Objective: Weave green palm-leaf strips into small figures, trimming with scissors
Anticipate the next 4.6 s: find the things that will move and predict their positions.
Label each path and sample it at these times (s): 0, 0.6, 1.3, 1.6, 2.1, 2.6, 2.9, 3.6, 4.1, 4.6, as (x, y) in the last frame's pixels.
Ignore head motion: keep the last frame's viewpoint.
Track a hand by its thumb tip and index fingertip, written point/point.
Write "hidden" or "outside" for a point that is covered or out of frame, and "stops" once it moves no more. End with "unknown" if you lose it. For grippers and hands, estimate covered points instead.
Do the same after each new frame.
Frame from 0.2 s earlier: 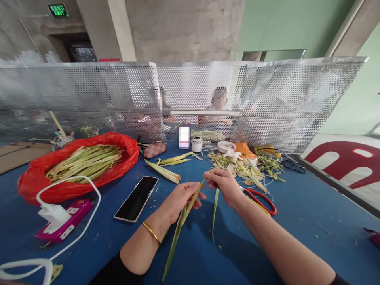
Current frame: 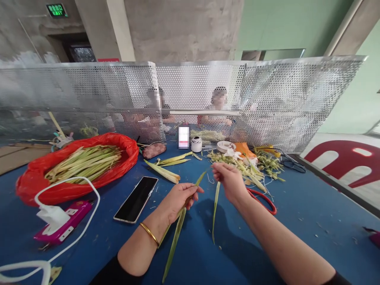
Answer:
bunch of green palm-leaf strips: (191, 194) (179, 187) (197, 200) (197, 202) (197, 196) (198, 187) (191, 192) (198, 199) (187, 188) (183, 187)
wide green palm-leaf strip: (175, 242) (172, 238) (203, 197) (202, 199) hidden hidden hidden hidden hidden hidden
narrow green palm-leaf strip: (215, 210) (215, 210) (215, 210) (215, 210) (215, 210) (215, 210) (207, 209) (199, 197) hidden hidden
left hand: (201, 187)/(203, 194) (181, 176)/(186, 176) (202, 187)/(207, 191) (203, 189)/(207, 193) (203, 189)/(204, 193) (202, 187)/(204, 197) (195, 183)/(198, 190) (202, 187)/(205, 191) (188, 174)/(192, 183) (183, 174)/(186, 179)
right hand: (215, 163)/(213, 168) (175, 241)/(180, 245) (204, 183)/(206, 188) (204, 185)/(206, 190) (205, 179)/(205, 179) (207, 185)/(205, 187) (221, 198)/(218, 201) (200, 187)/(204, 193) (195, 198)/(200, 195) (188, 220)/(197, 210)

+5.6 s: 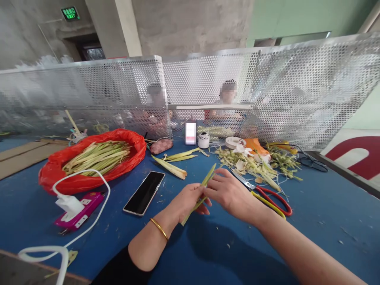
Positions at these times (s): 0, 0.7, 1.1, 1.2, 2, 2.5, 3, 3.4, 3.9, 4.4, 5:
bunch of green palm-leaf strips: (199, 196) (189, 183) (189, 182) (188, 181) (192, 181) (213, 179) (209, 202) (216, 198) (212, 196) (212, 188) (216, 177)
left hand: (209, 185)/(208, 195) (189, 170)/(193, 173) (188, 167)/(193, 173) (187, 166)/(192, 173) (196, 169)/(199, 179) (212, 182)/(215, 194) (214, 182)/(224, 199) (213, 184)/(225, 199) (226, 169)/(228, 175) (228, 166)/(231, 170) (225, 168)/(225, 179)
right hand: (209, 190)/(211, 199) (196, 215)/(197, 218) (196, 213)/(196, 213) (196, 217)/(195, 213) (201, 212)/(201, 205) (218, 167)/(215, 170) (223, 164)/(225, 173) (228, 162)/(232, 170) (223, 166)/(234, 178) (225, 164)/(231, 174) (222, 167)/(222, 167)

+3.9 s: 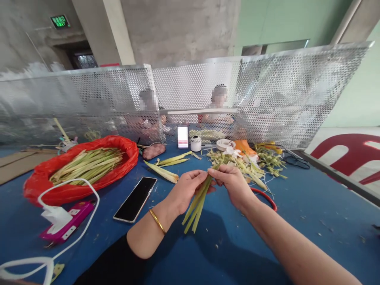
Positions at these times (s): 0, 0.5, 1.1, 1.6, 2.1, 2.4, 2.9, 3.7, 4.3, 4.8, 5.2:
bunch of green palm-leaf strips: (199, 199) (198, 192) (202, 181) (214, 187) (206, 201) (203, 198) (201, 197) (194, 196) (195, 198) (224, 198) (220, 204)
thin white tying wire: hidden hidden hidden hidden hidden hidden hidden (268, 184) (284, 157) (251, 170) (240, 177)
left hand: (211, 173)/(214, 178) (213, 170)/(217, 173) (210, 172)/(210, 182) (217, 188)/(217, 199) (206, 169)/(208, 171) (195, 164)/(198, 164) (196, 167)/(198, 166) (216, 177)/(214, 185) (214, 176)/(212, 183) (246, 174)/(247, 179) (238, 179)/(238, 182)
right hand: (208, 170)/(219, 181) (210, 168)/(217, 177) (207, 170)/(207, 171) (216, 186)/(219, 189) (219, 187)/(210, 181) (210, 196)/(197, 204) (199, 204)/(197, 214) (270, 191)/(264, 190) (287, 160)/(285, 160) (257, 170)/(255, 170) (245, 178)/(243, 179)

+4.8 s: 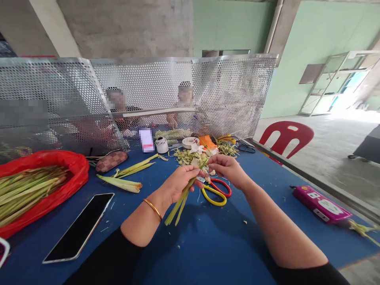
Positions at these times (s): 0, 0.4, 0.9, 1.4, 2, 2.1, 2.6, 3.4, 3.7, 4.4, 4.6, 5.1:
bunch of green palm-leaf strips: (181, 199) (178, 207) (144, 207) (135, 206) (135, 208) (135, 208) (134, 210) (142, 220) (145, 221) (148, 220) (149, 219) (151, 216)
red and yellow scissors: (212, 189) (212, 189) (212, 189) (212, 198) (226, 211) (221, 206) (218, 195) (224, 201) stops
thin white tying wire: (205, 166) (197, 175) (184, 184) (175, 177) (175, 180) (175, 180) (161, 181) (165, 189) (167, 191) (169, 193) (170, 190) (176, 180)
left hand: (200, 171)/(201, 175) (194, 177)/(195, 180) (166, 184)/(165, 189) (155, 178)/(156, 182) (156, 179)/(157, 182) (156, 179)/(157, 183) (155, 178)/(156, 182) (164, 184)/(165, 188) (166, 184)/(167, 188) (167, 185)/(169, 188) (168, 185)/(170, 188) (170, 184)/(173, 188)
right hand: (210, 165)/(209, 165) (201, 174)/(200, 176) (217, 177)/(215, 174) (222, 205)/(211, 187) (223, 192)/(219, 207) (219, 187)/(215, 201) (209, 192)/(211, 194) (168, 184)/(171, 189) (167, 192)/(169, 194) (166, 195)/(169, 196) (172, 184)/(176, 189) (178, 176)/(182, 181)

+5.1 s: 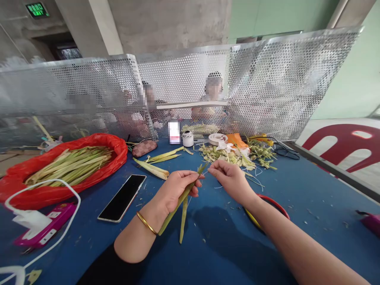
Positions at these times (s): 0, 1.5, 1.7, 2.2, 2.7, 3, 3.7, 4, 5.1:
bunch of green palm-leaf strips: (181, 202) (167, 191) (167, 191) (173, 191) (160, 187) (165, 191) (173, 190) (194, 172) (190, 171)
thin white tying wire: (207, 173) (194, 179) (195, 178) (211, 183) (195, 172) (196, 177) (211, 185) (202, 173) (196, 174)
left hand: (200, 175)/(202, 180) (193, 173)/(195, 179) (193, 173)/(197, 176) (206, 193)/(209, 203) (188, 168)/(191, 172) (193, 173)/(196, 176) (206, 193)/(207, 200) (196, 171)/(198, 176) (193, 171)/(195, 174)
right hand: (209, 169)/(212, 175) (201, 185)/(200, 193) (198, 189)/(200, 201) (212, 169)/(213, 178) (206, 184)/(205, 193) (198, 188)/(202, 200) (210, 170)/(214, 180) (209, 170)/(211, 175) (201, 178)/(202, 187)

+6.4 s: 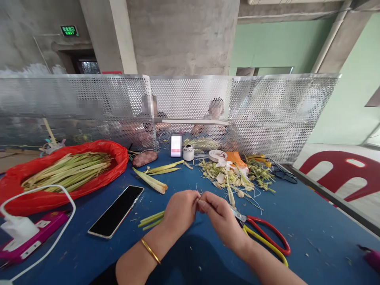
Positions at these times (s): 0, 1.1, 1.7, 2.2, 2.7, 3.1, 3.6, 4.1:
bunch of green palm-leaf strips: (163, 217) (191, 246) (189, 239) (189, 238) (190, 239) (192, 242) (189, 246) (182, 263)
thin white tying wire: (199, 194) (199, 213) (198, 204) (197, 201) (198, 203) (199, 207) (200, 210) (201, 211)
left hand: (196, 200)/(200, 208) (204, 207)/(201, 208) (197, 197)/(198, 199) (196, 199)/(198, 201) (197, 200)/(199, 202) (198, 203)/(199, 204) (200, 205)/(198, 209) (194, 219)/(198, 212)
right hand: (201, 197)/(205, 210) (199, 202)/(204, 216) (203, 213)/(196, 210) (200, 210)/(195, 214) (195, 210)/(197, 216) (203, 209)/(202, 212) (207, 204)/(208, 208) (207, 204)/(207, 208)

